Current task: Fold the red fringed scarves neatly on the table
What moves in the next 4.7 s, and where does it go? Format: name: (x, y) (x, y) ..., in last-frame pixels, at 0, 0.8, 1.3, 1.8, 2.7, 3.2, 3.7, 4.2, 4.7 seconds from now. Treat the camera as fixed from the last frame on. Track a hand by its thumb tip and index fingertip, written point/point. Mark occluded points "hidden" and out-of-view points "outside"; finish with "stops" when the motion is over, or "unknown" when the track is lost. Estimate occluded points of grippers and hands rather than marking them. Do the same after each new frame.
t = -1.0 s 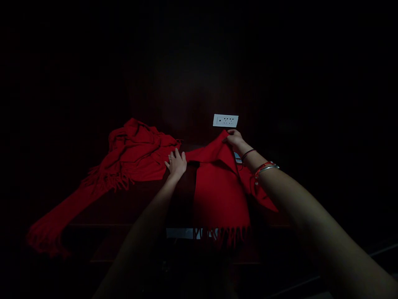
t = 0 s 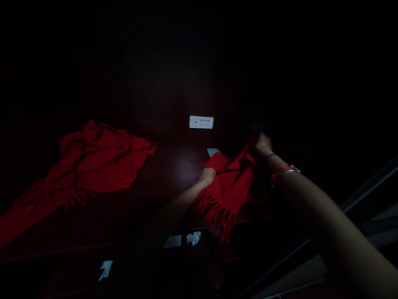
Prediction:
red fringed scarf: (233, 179) (236, 180) (237, 182) (236, 183) (198, 173) (196, 175) (193, 178) (195, 174) (191, 177)
left hand: (214, 176)/(216, 177) (222, 176)/(221, 179) (227, 177)/(231, 177) (226, 180)/(222, 176) (183, 164)/(182, 163) (159, 170)/(159, 164) (161, 159)/(162, 156) (149, 155)/(151, 148) (152, 167)/(137, 160)
right hand: (254, 142)/(256, 137) (254, 143)/(255, 140) (256, 142)/(255, 138) (255, 148)/(252, 144) (225, 170)/(235, 161) unknown

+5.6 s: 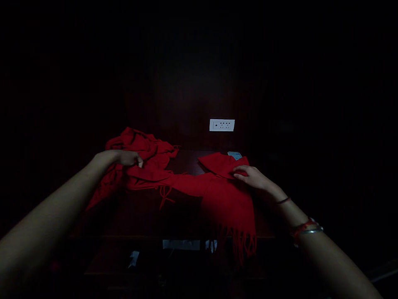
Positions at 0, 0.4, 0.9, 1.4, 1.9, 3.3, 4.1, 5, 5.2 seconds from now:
left hand: (135, 156)/(141, 157) (207, 180)/(206, 176) (198, 177)/(198, 174) (202, 169)/(202, 168) (211, 187)/(213, 180) (204, 174)/(204, 168) (218, 175)/(225, 166) (222, 183)/(222, 173) (221, 185)/(222, 172)
right hand: (234, 175)/(230, 172) (227, 186)/(227, 176) (229, 189)/(226, 182) (227, 199)/(219, 192) (246, 194)/(243, 189) (238, 190)/(239, 183) (239, 186)/(240, 178) (246, 194)/(244, 183) (244, 195)/(244, 184)

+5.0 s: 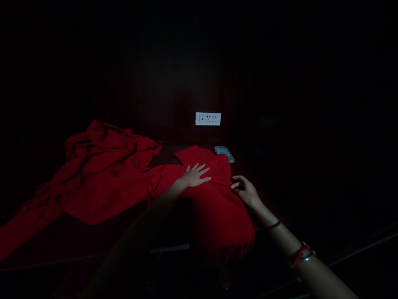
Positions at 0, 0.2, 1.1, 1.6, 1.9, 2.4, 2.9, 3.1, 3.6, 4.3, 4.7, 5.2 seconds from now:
red fringed scarf: (207, 187) (207, 187) (205, 187) (201, 187) (201, 185) (202, 182) (194, 184) (187, 182) (181, 175) (187, 179) (201, 183) (200, 186)
left hand: (210, 179)/(210, 169) (210, 182)/(210, 168) (192, 187)/(195, 185) (197, 183)/(186, 171) (193, 179)/(183, 170) (137, 179)/(135, 175) (153, 180)/(152, 174) (127, 186)/(130, 182) (31, 151)/(42, 151) (96, 174)/(106, 155) (192, 193)/(190, 178) (195, 185)/(189, 171)
right hand: (234, 189)/(233, 178) (233, 190)/(232, 179) (234, 189)/(227, 178) (214, 187)/(208, 181) (217, 185)/(209, 180) (211, 189)/(203, 182) (168, 181)/(160, 166) (168, 174)/(172, 174) (174, 157)/(181, 161) (174, 163)/(173, 160) (213, 188)/(211, 178) (213, 184)/(211, 183)

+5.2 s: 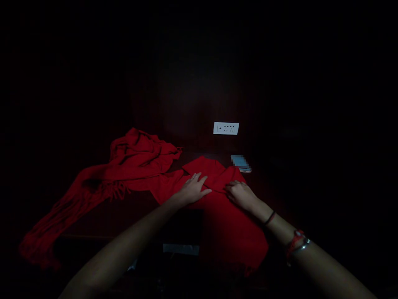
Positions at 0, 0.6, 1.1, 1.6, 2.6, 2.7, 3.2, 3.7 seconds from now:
left hand: (210, 191)/(205, 177) (205, 187)/(200, 169) (193, 165)/(197, 162) (196, 162)/(195, 159) (202, 158)/(197, 154) (206, 163)/(201, 156) (202, 180)/(202, 169) (197, 186)/(197, 174)
right hand: (227, 191)/(225, 191) (250, 193)/(245, 191) (228, 193)/(223, 189) (235, 199)/(230, 198) (235, 168)/(236, 167) (230, 167)/(231, 163) (216, 193)/(215, 178) (211, 189)/(206, 189)

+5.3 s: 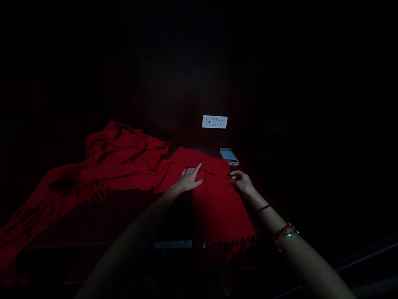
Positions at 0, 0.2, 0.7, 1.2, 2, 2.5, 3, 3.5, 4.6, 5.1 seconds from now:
red fringed scarf: (208, 180) (209, 180) (210, 180) (210, 181) (205, 178) stops
left hand: (202, 180)/(200, 163) (204, 185)/(203, 168) (199, 177)/(204, 173) (202, 176)/(205, 177) (199, 185)/(194, 169) (196, 185)/(193, 169) (189, 161)/(183, 158) (183, 154)/(184, 152) (197, 163)/(193, 155) (200, 173)/(196, 165)
right hand: (230, 179)/(229, 175) (238, 185)/(234, 178) (236, 175)/(236, 172) (241, 178)/(240, 176) (207, 181)/(202, 174) (206, 181)/(201, 175) (205, 182)/(200, 175) (207, 185)/(200, 177) (201, 166)/(202, 160) (209, 176)/(208, 168)

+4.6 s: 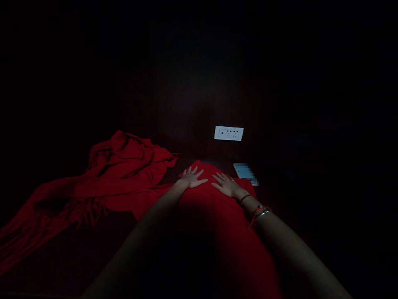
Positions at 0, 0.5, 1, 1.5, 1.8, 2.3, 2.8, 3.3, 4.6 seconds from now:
red fringed scarf: (211, 195) (214, 199) (210, 196) (209, 195) (208, 198) (212, 200) (213, 202) (214, 203) (218, 208)
left hand: (207, 180)/(203, 170) (210, 194)/(205, 182) (205, 184)/(200, 176) (204, 183)/(196, 175) (203, 184)/(197, 175) (199, 190)/(202, 181) (207, 200)/(207, 189) (210, 205)/(209, 189) (215, 219)/(219, 200)
right hand: (212, 184)/(213, 176) (221, 199)/(219, 188) (211, 184)/(208, 177) (208, 181)/(213, 174) (208, 185)/(211, 175) (215, 200)/(214, 188) (217, 202)/(215, 192) (214, 208)/(214, 191) (259, 217)/(254, 207)

